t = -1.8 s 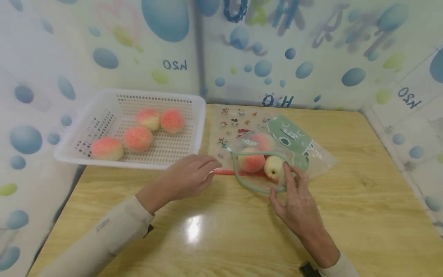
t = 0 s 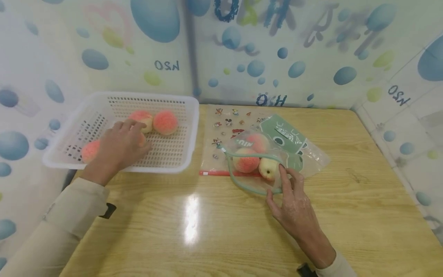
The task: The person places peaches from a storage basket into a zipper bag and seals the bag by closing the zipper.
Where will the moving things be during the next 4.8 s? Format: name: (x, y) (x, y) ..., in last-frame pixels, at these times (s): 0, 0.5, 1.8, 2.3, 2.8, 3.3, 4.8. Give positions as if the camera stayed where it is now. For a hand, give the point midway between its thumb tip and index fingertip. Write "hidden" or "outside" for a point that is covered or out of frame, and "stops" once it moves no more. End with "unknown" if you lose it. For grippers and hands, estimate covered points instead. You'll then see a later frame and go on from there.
mostly red peach: (135, 141) (135, 141) (140, 147) (153, 148) (169, 144) (185, 149) (242, 174)
left hand: (143, 136) (137, 139) (142, 148) (158, 149) (173, 145) (185, 152) (240, 180)

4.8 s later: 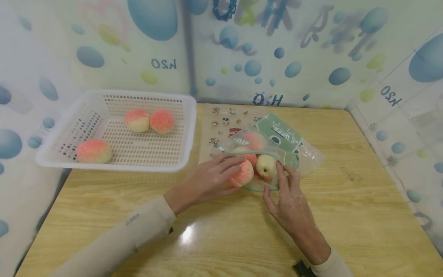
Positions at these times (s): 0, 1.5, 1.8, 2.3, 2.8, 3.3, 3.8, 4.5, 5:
mostly red peach: (240, 172) (256, 172) (265, 164) stops
left hand: (238, 179) (246, 180) (248, 181) (232, 177) (237, 184) (235, 182) (218, 169) (188, 130) (168, 126)

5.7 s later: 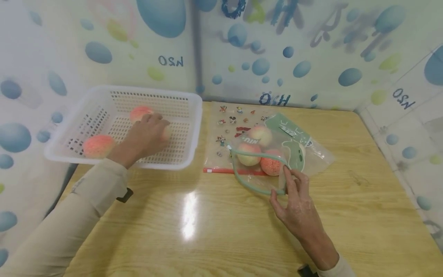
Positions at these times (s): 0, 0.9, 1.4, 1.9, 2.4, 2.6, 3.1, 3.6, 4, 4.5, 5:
pink and yellow peach: (161, 132) (155, 138) (164, 133) (187, 140) (209, 158) (216, 162) (246, 180) (260, 178) (264, 177) (270, 172) (275, 171)
left hand: (162, 130) (157, 134) (164, 134) (185, 141) (204, 161) (211, 166) (240, 182) (255, 179) (255, 182) (255, 187) (241, 170)

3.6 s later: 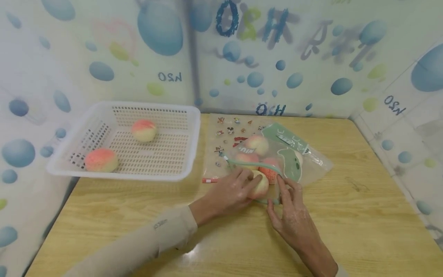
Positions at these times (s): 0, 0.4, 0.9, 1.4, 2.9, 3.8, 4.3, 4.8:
clear zipper bag with green cartoon print: (277, 161) (277, 161) (277, 160) (278, 159) (279, 158) (291, 155) (296, 166) (294, 172)
pink and yellow peach: (257, 185) (261, 184) (267, 179) (271, 176) (271, 176) (306, 169) (308, 183) hidden
pink and yellow peach: (246, 162) (246, 162) (246, 162) (246, 162) (246, 162) (261, 150) (274, 170) (272, 184)
pink and yellow peach: (257, 145) (257, 145) (257, 145) (257, 145) (257, 145) hidden hidden (262, 163)
pale yellow peach: hidden hidden (297, 151) (297, 151) (297, 151) hidden hidden (308, 162)
left hand: (252, 186) (253, 189) (253, 194) (238, 177) (215, 156) (227, 134) (238, 151) (247, 172)
right hand: (270, 189) (268, 190) (272, 191) (277, 188) (285, 205) (348, 172) (354, 181) (272, 190)

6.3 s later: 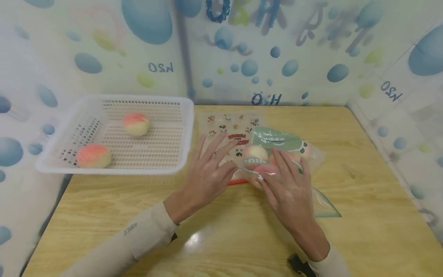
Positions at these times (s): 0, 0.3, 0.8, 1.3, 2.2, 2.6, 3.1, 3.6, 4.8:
clear zipper bag with green cartoon print: (285, 165) (285, 165) (284, 165) (284, 163) (281, 165) (281, 165) (282, 165) (281, 167) (270, 178)
left hand: (230, 167) (224, 165) (245, 171) (242, 171) (250, 180) (249, 182) (247, 183) (246, 190) (217, 180)
right hand: (257, 175) (265, 179) (263, 180) (270, 181) (277, 187) (290, 192) (305, 201) (319, 215) (252, 180)

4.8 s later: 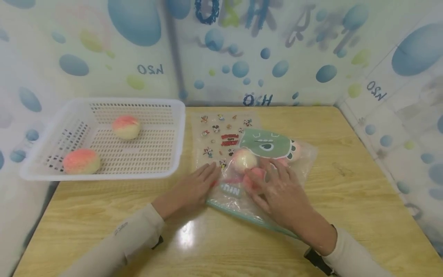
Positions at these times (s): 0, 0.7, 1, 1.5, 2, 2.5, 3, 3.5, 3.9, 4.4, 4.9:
clear zipper bag with green cartoon print: (263, 178) (275, 168) (283, 162) (294, 151) (303, 140) (305, 135) (308, 137) stops
Mickey-print bag with red zipper: (228, 143) (228, 143) (228, 143) (228, 143) (228, 143) (228, 143) (228, 143) (230, 149) (237, 151) stops
mostly red peach: (276, 162) (279, 160) (283, 157) (293, 149) (301, 135) (301, 128) (302, 135) stops
pink and yellow peach: (255, 180) (259, 176) (267, 172) hidden hidden hidden hidden hidden hidden hidden hidden
pink and yellow peach: (244, 161) (250, 159) (256, 155) (270, 146) (281, 137) (283, 131) stops
left hand: (210, 181) (210, 182) (209, 181) (210, 180) (205, 180) (208, 180) (206, 180) (209, 171) (204, 164) (211, 163) (205, 161)
right hand: (245, 181) (246, 182) (257, 178) (277, 166) (293, 151) (294, 144) (258, 172) (253, 178) (265, 172) (259, 169) (274, 171)

